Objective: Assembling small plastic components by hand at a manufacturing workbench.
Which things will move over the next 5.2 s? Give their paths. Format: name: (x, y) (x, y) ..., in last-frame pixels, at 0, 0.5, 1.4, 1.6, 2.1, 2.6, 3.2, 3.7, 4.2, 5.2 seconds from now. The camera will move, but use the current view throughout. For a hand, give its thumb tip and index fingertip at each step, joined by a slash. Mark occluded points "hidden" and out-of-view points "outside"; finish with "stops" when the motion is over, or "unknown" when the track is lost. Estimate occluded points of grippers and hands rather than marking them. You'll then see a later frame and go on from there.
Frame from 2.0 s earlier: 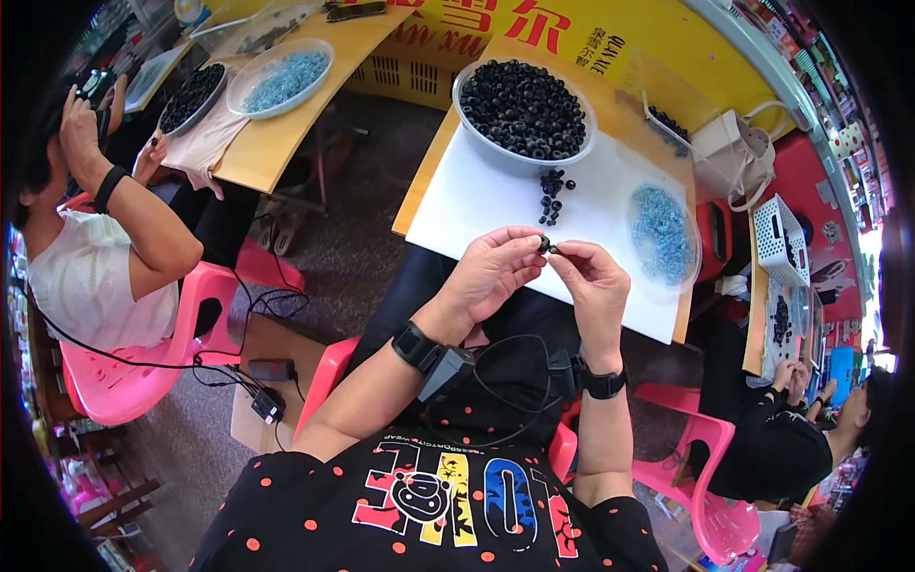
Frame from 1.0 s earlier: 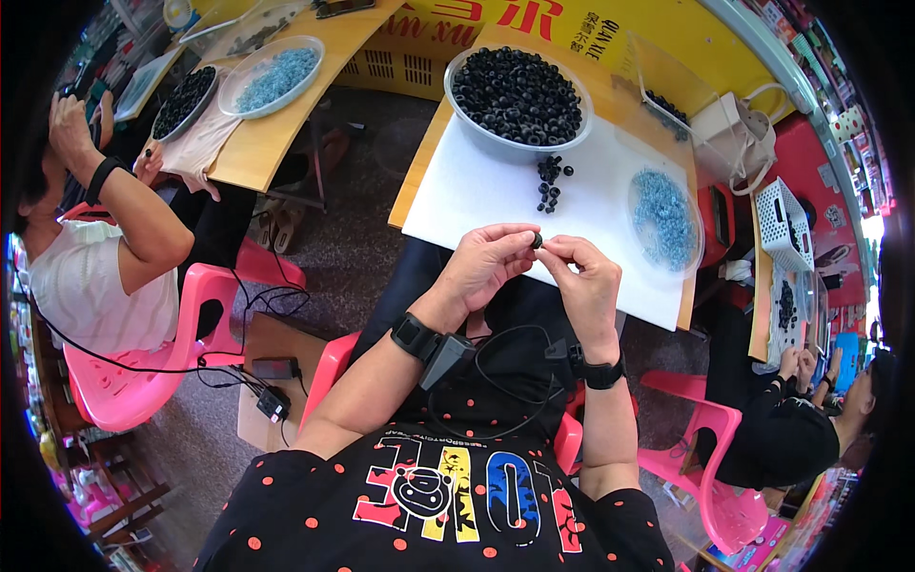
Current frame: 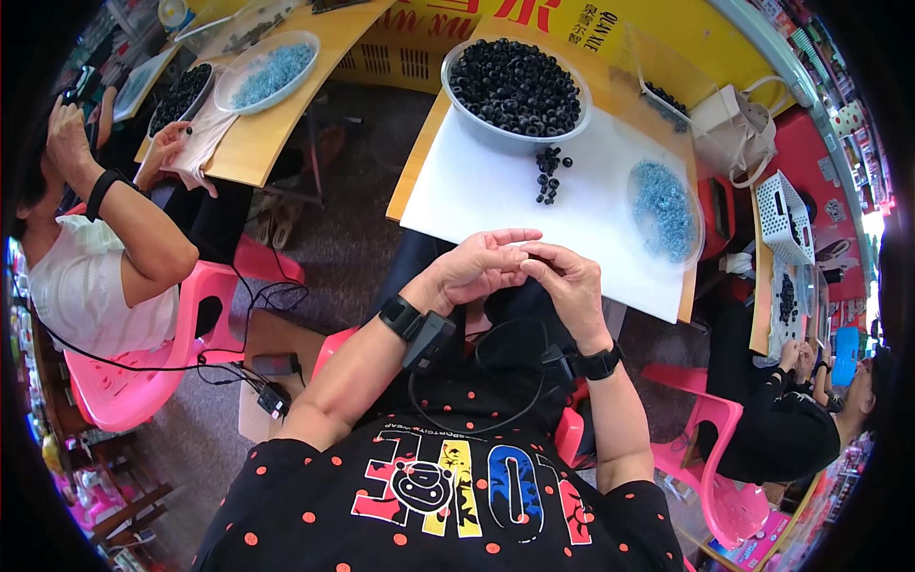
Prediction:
black plastic cap: (554, 229) (574, 213) hidden hidden hidden hidden hidden hidden hidden hidden
black plastic cap: hidden hidden (562, 185) (552, 218) (525, 205) (520, 212) (522, 214) (519, 214) (523, 209) hidden
left hand: (521, 253)/(537, 235) (522, 211)/(536, 221) (515, 207)/(520, 205) (537, 214)/(541, 211) (514, 202)/(520, 200) (511, 208)/(515, 205) (512, 210)/(517, 205) (510, 209)/(517, 205) (514, 203)/(527, 199) (594, 234)/(595, 229)
right hand: (524, 264)/(521, 245) (570, 220)/(567, 205) (559, 191)/(563, 179) (550, 228)/(553, 204) (665, 239)/(664, 236) (647, 227)/(648, 220) (651, 230)/(652, 223) (656, 218)/(657, 212) (669, 217)/(663, 209) (604, 239)/(595, 233)

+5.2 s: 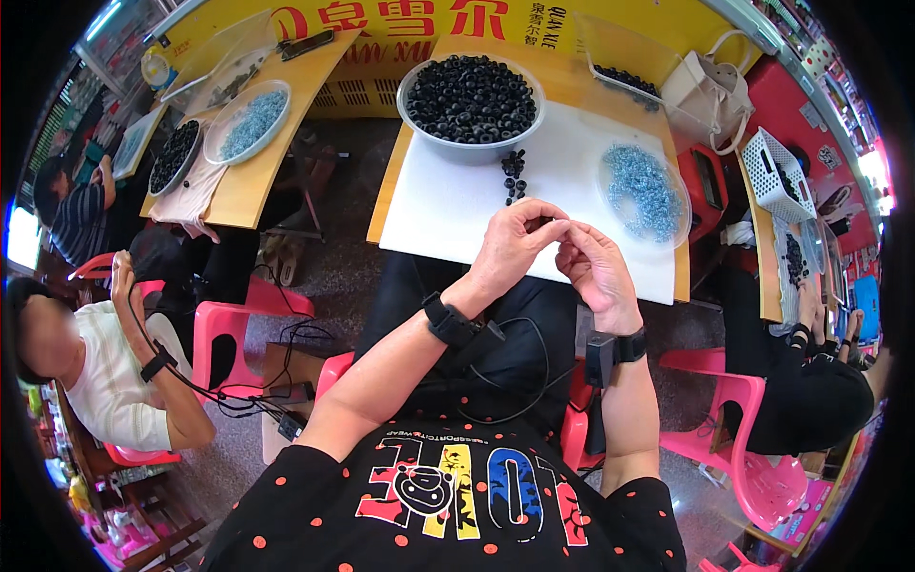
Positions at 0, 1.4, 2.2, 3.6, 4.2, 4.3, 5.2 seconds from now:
left hand: (561, 224)/(562, 219) (520, 230)/(525, 225) (527, 230)/(528, 230) (499, 228)/(505, 228) (529, 232)/(536, 235) (520, 226)/(535, 229) (513, 245)/(518, 237)
right hand: (574, 228)/(564, 223) (536, 229)/(526, 237) (539, 227)/(529, 236) (643, 196)/(644, 189) (545, 243)/(548, 228) (542, 240)/(545, 225) (533, 256)/(527, 238)

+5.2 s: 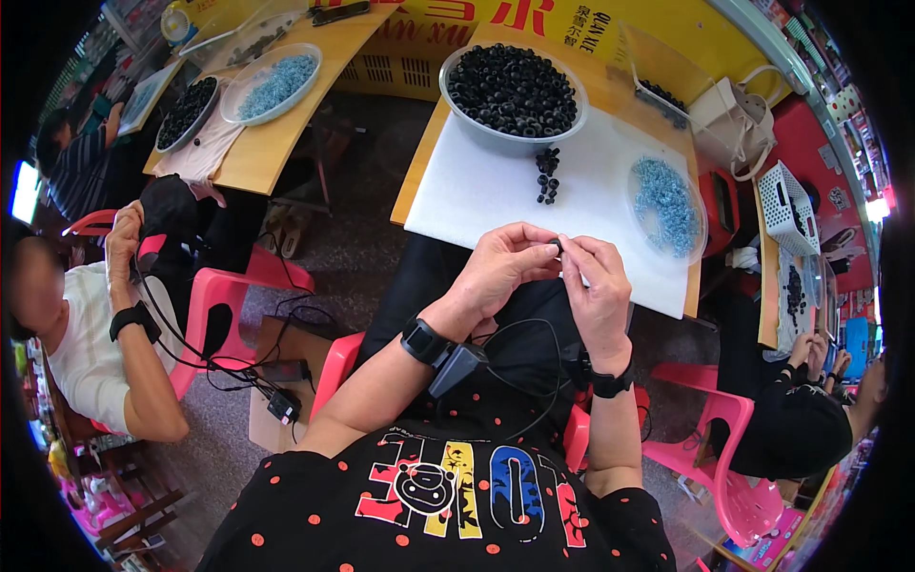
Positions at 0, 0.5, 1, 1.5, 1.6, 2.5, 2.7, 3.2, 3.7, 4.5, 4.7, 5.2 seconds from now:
black plastic cap: (555, 246) (523, 228) (512, 223) (530, 236) (534, 232) (532, 242) (534, 241) (530, 243) (536, 256) (541, 253) (537, 263) (536, 264)
small black plastic insert: hidden hidden (550, 210) (551, 235) (548, 236) hidden hidden hidden hidden hidden hidden hidden
left hand: (546, 244)/(552, 236) (513, 227)/(522, 219) (501, 223)/(510, 214) (517, 231)/(524, 228) (518, 230)/(526, 227) (518, 238)/(526, 231) (520, 239)/(527, 231) (519, 238)/(525, 231) (525, 250)/(534, 233) (526, 247)/(531, 242) (524, 256)/(528, 248) (523, 258)/(524, 253)
right hand: (565, 257)/(563, 238) (569, 202)/(567, 195) (554, 215)/(554, 205) (555, 241)/(553, 227) (553, 242)/(551, 228) (536, 254)/(539, 244) (539, 250)/(539, 241) (532, 252)/(535, 245) (530, 268)/(527, 241) (538, 264)/(547, 250) (531, 276)/(529, 248) (527, 271)/(527, 251)

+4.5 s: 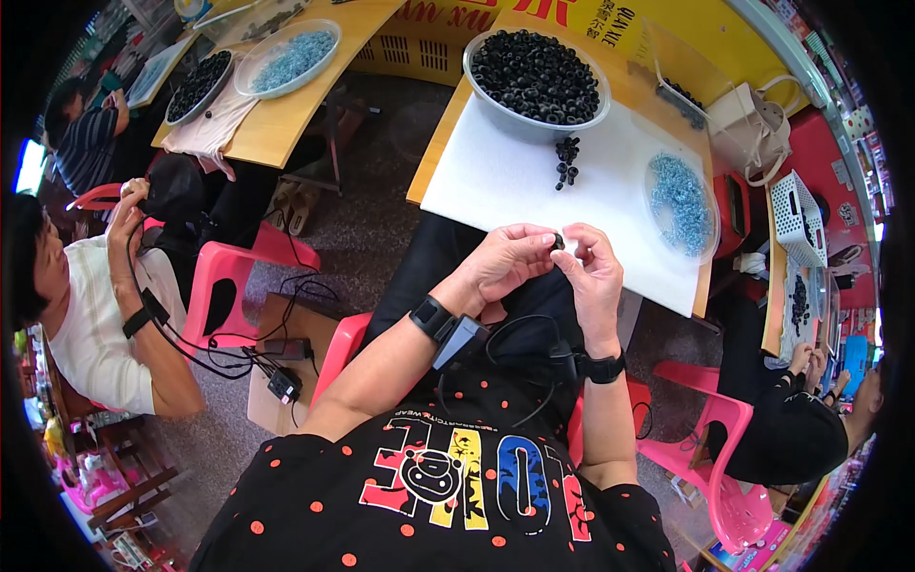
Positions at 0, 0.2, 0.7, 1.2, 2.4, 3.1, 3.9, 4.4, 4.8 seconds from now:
black plastic cap: hidden hidden hidden hidden hidden hidden (551, 200) (525, 185) (531, 197)
left hand: (542, 234)/(548, 230) (540, 244)/(545, 236) (539, 245)/(539, 240) (555, 216)/(559, 212) (533, 231)/(540, 233) (506, 169)/(517, 171) (537, 196)/(541, 193) (515, 177)/(520, 176) (522, 194)/(527, 188)
right hand: (554, 253)/(563, 239) (546, 264)/(546, 236) (542, 259)/(543, 239) (551, 236)/(563, 208) (537, 249)/(536, 232) (619, 148)/(615, 148) (556, 204)/(555, 184) (668, 224)/(670, 223) (668, 212)/(671, 211)

